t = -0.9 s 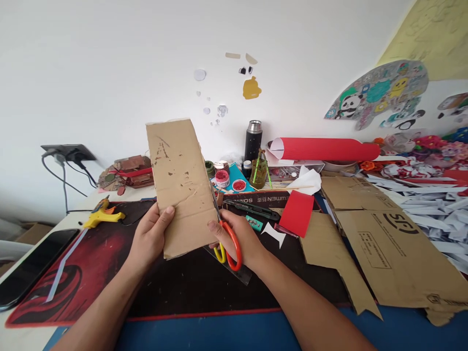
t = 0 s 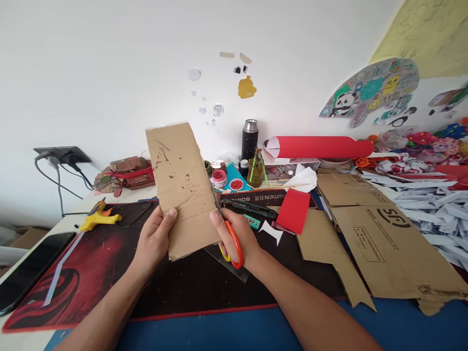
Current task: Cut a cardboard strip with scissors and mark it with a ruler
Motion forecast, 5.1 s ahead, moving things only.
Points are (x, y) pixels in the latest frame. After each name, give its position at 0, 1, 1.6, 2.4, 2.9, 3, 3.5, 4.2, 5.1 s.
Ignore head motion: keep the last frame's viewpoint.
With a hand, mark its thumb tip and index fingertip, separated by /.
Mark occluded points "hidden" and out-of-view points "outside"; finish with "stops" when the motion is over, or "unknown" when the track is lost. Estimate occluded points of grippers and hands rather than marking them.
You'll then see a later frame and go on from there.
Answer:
brown cardboard strip: (183, 191) (179, 187) (171, 189) (196, 199) (195, 198) (196, 198) (194, 195) (194, 196) (164, 184)
scissors with red and yellow handles: (225, 228) (224, 228) (225, 220) (231, 227) (229, 228) (228, 227) (226, 229) (229, 228) (216, 225)
left hand: (180, 207)/(181, 202) (177, 207)/(179, 200) (161, 202)/(166, 197) (184, 211)/(188, 208) (182, 211)/(187, 208) (183, 210)/(187, 208) (180, 208)/(188, 206) (180, 208)/(187, 208) (157, 199)/(164, 194)
right hand: (209, 212)/(220, 230) (207, 215)/(224, 233) (211, 207)/(214, 222) (216, 208)/(218, 224) (217, 207)/(215, 225) (216, 206)/(214, 224) (214, 210)/(215, 231) (217, 205)/(220, 235) (218, 211)/(211, 230)

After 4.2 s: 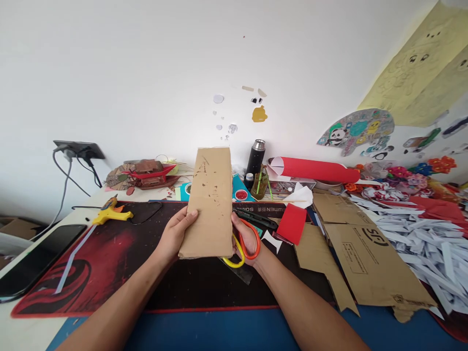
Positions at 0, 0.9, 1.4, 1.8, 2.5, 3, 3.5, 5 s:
brown cardboard strip: (211, 201) (186, 188) (184, 189) (186, 191) stops
scissors with red and yellow handles: (239, 232) (229, 228) (224, 230) (226, 232) (229, 233) stops
left hand: (201, 210)/(201, 211) (182, 200)/(182, 197) (181, 200)/(180, 198) (183, 201)/(181, 199) (187, 204)/(187, 201) stops
right hand: (232, 210)/(229, 238) (234, 216)/(221, 233) (228, 222)/(211, 235) (213, 226)/(218, 239) (215, 226)/(226, 238) (214, 226)/(225, 239) (216, 223)/(227, 237) (218, 221)/(231, 240)

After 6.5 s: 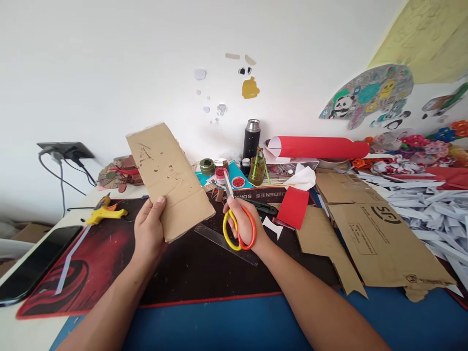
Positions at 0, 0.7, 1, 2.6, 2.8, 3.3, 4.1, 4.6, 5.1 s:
brown cardboard strip: (170, 181) (170, 180) (170, 195) (104, 218) (109, 217) (113, 215) (119, 214) (120, 208) (89, 210)
scissors with red and yellow handles: (234, 209) (224, 218) (235, 207) (223, 219) (224, 218) (225, 218) (227, 217) (227, 215) (223, 220)
left hand: (166, 196)/(167, 197) (170, 196)/(172, 194) (191, 212)/(191, 221) (195, 215)/(195, 226) (199, 216)/(199, 227) (196, 215)/(202, 236) (198, 215)/(205, 237) (194, 212)/(200, 230) (172, 203)/(183, 217)
right hand: (227, 195)/(224, 214) (212, 208)/(219, 223) (223, 199)/(230, 212) (212, 209)/(217, 226) (214, 209)/(218, 225) (215, 206)/(219, 223) (216, 205)/(219, 221) (216, 203)/(221, 222) (223, 198)/(207, 218)

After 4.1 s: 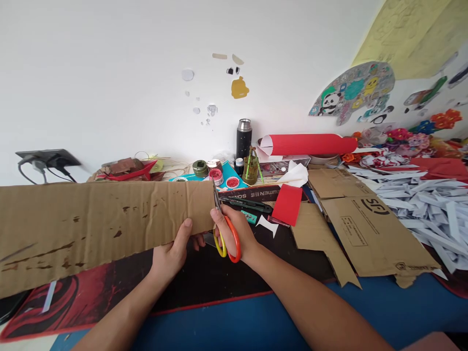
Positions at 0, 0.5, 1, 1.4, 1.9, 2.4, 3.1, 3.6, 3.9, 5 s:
brown cardboard strip: (107, 223) (108, 217) (74, 221) (69, 224) (70, 231) (74, 234) (81, 232) (83, 231) (84, 231) (87, 229)
scissors with red and yellow handles: (222, 218) (222, 217) (218, 221) (214, 222) (211, 227) (209, 231) stops
left hand: (192, 219)/(200, 240) (187, 216)/(195, 233) (165, 208)/(177, 221) (161, 208)/(175, 221) (161, 207)/(181, 218) (163, 208)/(183, 218) stops
right hand: (210, 207)/(214, 223) (210, 205)/(216, 223) (216, 199)/(202, 221) (216, 202)/(195, 223) (200, 220)/(201, 234) (194, 227)/(202, 241) (195, 225)/(207, 241) (194, 228)/(204, 242) (193, 227)/(204, 242) (198, 225)/(204, 244)

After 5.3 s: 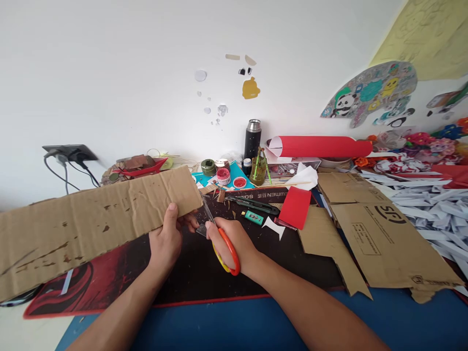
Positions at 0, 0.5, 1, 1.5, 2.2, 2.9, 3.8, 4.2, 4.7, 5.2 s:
brown cardboard strip: (103, 220) (105, 214) (100, 215) (107, 213) (104, 218) (110, 211) (117, 215) (113, 209) (139, 199) (126, 200)
scissors with red and yellow handles: (216, 229) (218, 226) (215, 227) (216, 229) (215, 230) (218, 229) (221, 227) (227, 218) (228, 218) (223, 222)
left hand: (176, 203)/(189, 212) (174, 201)/(184, 211) (169, 200)/(180, 209) (177, 203)/(186, 213) (169, 201)/(182, 209) (180, 205)/(189, 219) (188, 208)/(195, 224) (179, 204)/(189, 215) (191, 208)/(197, 224) (190, 205)/(196, 220)
right hand: (205, 222)/(211, 241) (205, 218)/(210, 236) (205, 219)/(203, 234) (199, 227)/(207, 238) (198, 229)/(211, 241) (201, 226)/(213, 239) (204, 220)/(215, 235) (215, 206)/(216, 223) (215, 205)/(219, 223) (207, 214)/(213, 229)

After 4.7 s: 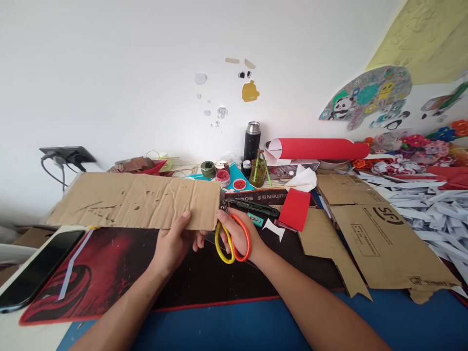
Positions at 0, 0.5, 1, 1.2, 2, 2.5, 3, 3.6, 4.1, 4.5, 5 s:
brown cardboard strip: (139, 202) (127, 204) (110, 209) (123, 205) (106, 213) (105, 218) (160, 192) (168, 191) (176, 189) (172, 212) (194, 248)
scissors with red and yellow handles: (229, 220) (223, 225) (224, 224) (224, 223) (227, 220) (226, 224) (240, 209) (244, 205) (247, 202) (252, 201) (268, 226)
left hand: (192, 210)/(197, 227) (190, 208)/(196, 223) (191, 208)/(197, 225) (191, 207)/(199, 223) (182, 206)/(195, 223) (192, 213)/(204, 229) (170, 198)/(174, 203) (178, 200)/(183, 200) (149, 194)/(150, 190) (155, 220)/(154, 216) unknown
right hand: (216, 208)/(220, 225) (208, 217)/(213, 231) (211, 214)/(212, 228) (210, 215)/(213, 228) (215, 213)/(214, 223) (209, 216)/(217, 229) (225, 200)/(234, 214) (231, 196)/(241, 209) (233, 195)/(244, 207) (241, 192)/(246, 202) (250, 196)/(248, 202)

